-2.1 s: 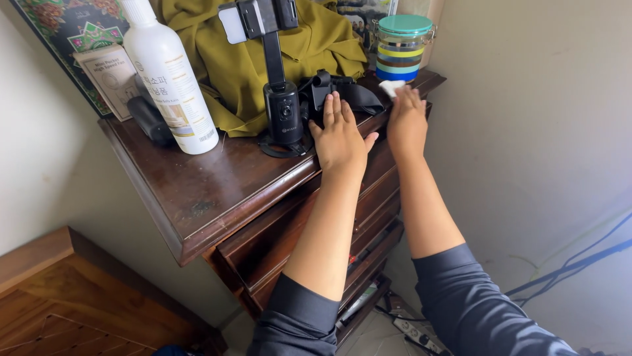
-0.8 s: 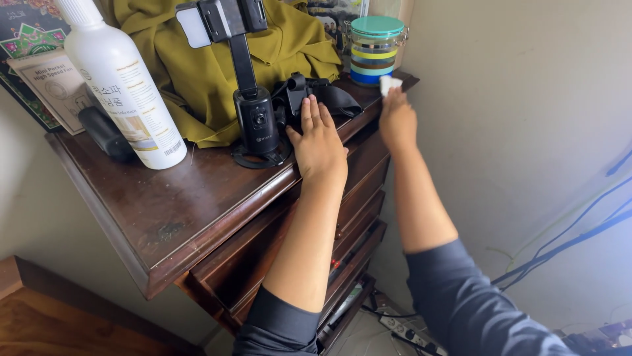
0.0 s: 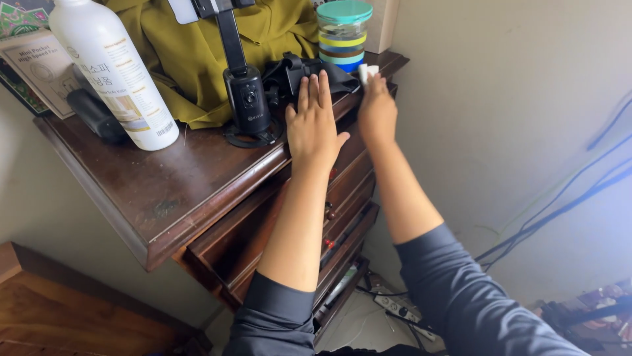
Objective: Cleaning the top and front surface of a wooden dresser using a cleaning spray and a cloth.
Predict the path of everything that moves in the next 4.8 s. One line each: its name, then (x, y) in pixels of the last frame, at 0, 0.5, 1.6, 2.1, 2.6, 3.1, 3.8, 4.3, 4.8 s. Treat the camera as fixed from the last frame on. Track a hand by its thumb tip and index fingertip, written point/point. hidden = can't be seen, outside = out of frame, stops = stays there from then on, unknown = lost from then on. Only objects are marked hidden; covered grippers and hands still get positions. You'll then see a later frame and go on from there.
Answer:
white cleaning cloth: (368, 72) (338, 108) (351, 62) (356, 59) (361, 56) (391, 49) (354, 126) (277, 168) (216, 257)
black strap with buckle mount: (306, 73) (295, 77) (295, 92) stops
left hand: (346, 134)/(320, 70) (320, 95)/(297, 61) (352, 104)/(357, 77) (368, 110)/(359, 61) (362, 110)/(356, 61) (371, 108)/(355, 59) (333, 129)/(331, 90) (203, 247)/(187, 215) (137, 317)/(80, 307)
right hand: (369, 84)/(373, 74) (339, 123)/(342, 110) (358, 62)/(356, 61) (352, 56)/(350, 50) (372, 64)/(367, 59) (401, 58)/(394, 49) (366, 130)/(356, 122) (303, 193)/(284, 171) (241, 266)/(216, 261)

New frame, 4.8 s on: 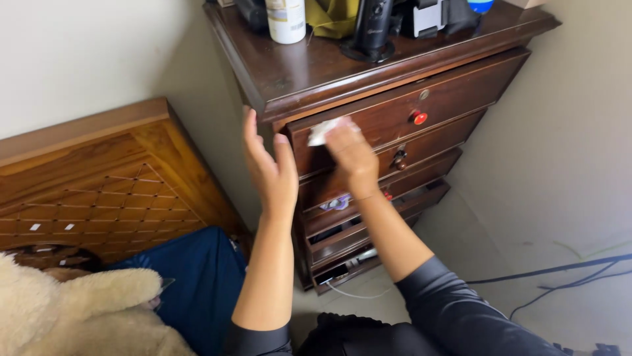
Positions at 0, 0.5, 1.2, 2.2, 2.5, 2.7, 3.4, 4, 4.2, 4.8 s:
white cleaning cloth: (327, 131) (328, 116) (376, 98) (455, 97) (488, 93) (434, 97) (409, 126) (429, 144) (398, 153) (376, 160)
left hand: (279, 136)/(253, 113) (308, 161)/(294, 132) (364, 145)/(360, 105) (422, 131)/(436, 93) (412, 143)/(423, 107) (410, 146)/(420, 110) (395, 150)/(403, 113) (353, 168)/(354, 159) (338, 180)/(337, 170) (315, 191)/(315, 180)
right hand: (341, 146)/(327, 132) (341, 123)/(333, 110) (386, 110)/(379, 93) (445, 125)/(455, 99) (470, 114)/(479, 88) (437, 119)/(444, 97) (412, 140)/(412, 128) (431, 150)/(433, 144) (396, 159)/(397, 157) (375, 158)/(376, 158)

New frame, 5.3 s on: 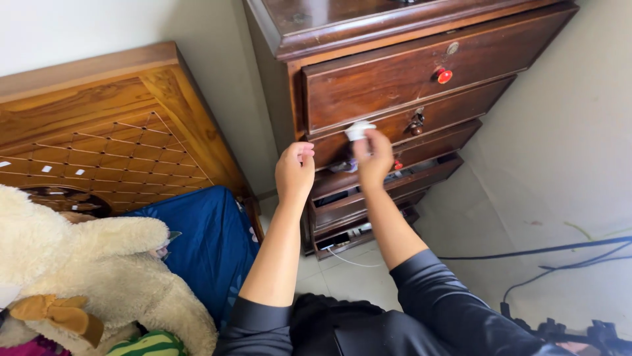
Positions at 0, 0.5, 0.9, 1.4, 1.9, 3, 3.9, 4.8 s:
white cleaning cloth: (359, 131) (303, 136) (289, 148) (313, 97) (304, 93) (310, 85) (309, 119) (370, 101)
left hand: (307, 153)/(310, 146) (293, 156)/(295, 144) (281, 151)/(282, 138) (282, 133)/(284, 124) (284, 135)/(286, 121) (300, 128)/(298, 110) (295, 126)/(295, 117) (290, 134)/(291, 122)
right hand: (360, 139)/(366, 132) (322, 148)/(311, 132) (299, 160)/(300, 155) (323, 112)/(311, 96) (313, 114)/(303, 93) (315, 100)/(306, 82) (309, 139)/(301, 118) (367, 105)/(363, 109)

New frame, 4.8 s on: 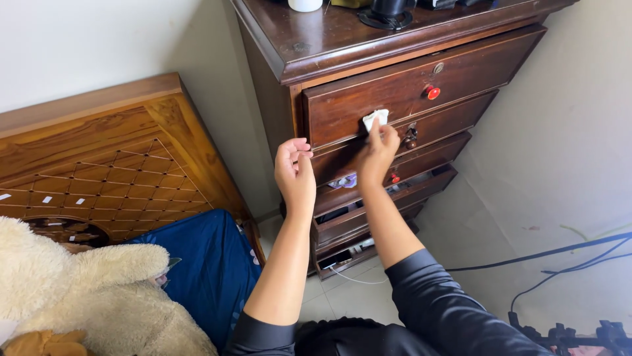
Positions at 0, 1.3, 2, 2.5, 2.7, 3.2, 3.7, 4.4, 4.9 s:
white cleaning cloth: (375, 120) (406, 114) (487, 76) (416, 49) (379, 69) (268, 74) (279, 68) (289, 96) (355, 195)
white spray bottle: (305, 5) (305, 5) (305, 5) (305, 5) (305, 5) (305, 5) outside (349, 32) (404, 196)
left hand: (303, 153)/(304, 142) (400, 118)/(400, 105) (437, 125)/(434, 87) (408, 59)/(402, 43) (376, 77)/(371, 72) (264, 81)/(263, 75) (272, 71)/(276, 67) (284, 101)/(286, 90) (354, 204)/(354, 195)
right hand: (373, 123)/(368, 128) (405, 131)/(404, 109) (485, 92)/(492, 63) (419, 62)/(416, 28) (395, 69)/(379, 58) outside outside (324, 38)/outside (408, 159)/(419, 134)

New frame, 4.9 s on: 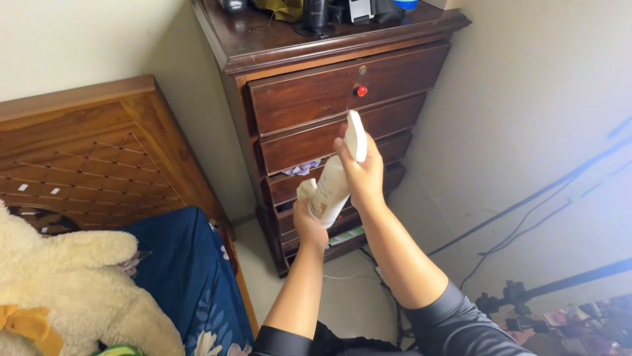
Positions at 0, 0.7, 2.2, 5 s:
white cleaning cloth: (307, 190) (276, 178) (291, 168) (257, 16)
white spray bottle: (336, 180) (356, 195) (349, 212) hidden
left hand: (305, 198)/(307, 190) (274, 183)/(274, 177) (288, 172)/(291, 161) (247, 27)/(259, 21)
right hand: (332, 144)/(344, 124) (366, 145)/(361, 148) (337, 186)/(342, 188) unknown

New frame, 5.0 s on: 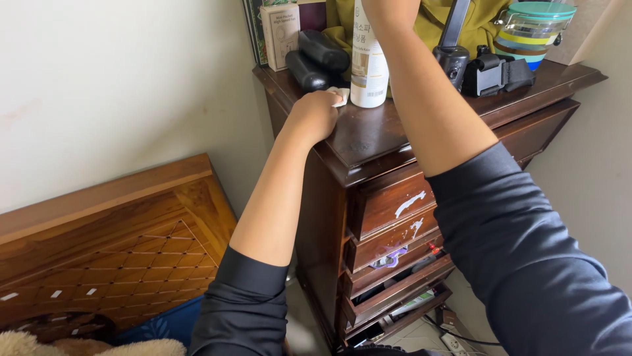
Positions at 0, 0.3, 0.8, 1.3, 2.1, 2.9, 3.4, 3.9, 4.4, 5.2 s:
white cleaning cloth: (339, 96) (350, 117) (377, 153) (418, 224) (394, 211) (352, 237) (358, 212) (355, 242) (362, 229) (370, 246)
white spray bottle: hidden (370, 61) (350, 112) stops
left hand: (328, 109)/(339, 99) (337, 126)/(348, 121) (378, 176)/(383, 167) (411, 240)/(413, 222) (347, 240)/(334, 225) (327, 246)/(331, 228) (324, 250)/(327, 230) (318, 266)/(326, 245) (328, 265)/(337, 241) (336, 270)/(340, 250)

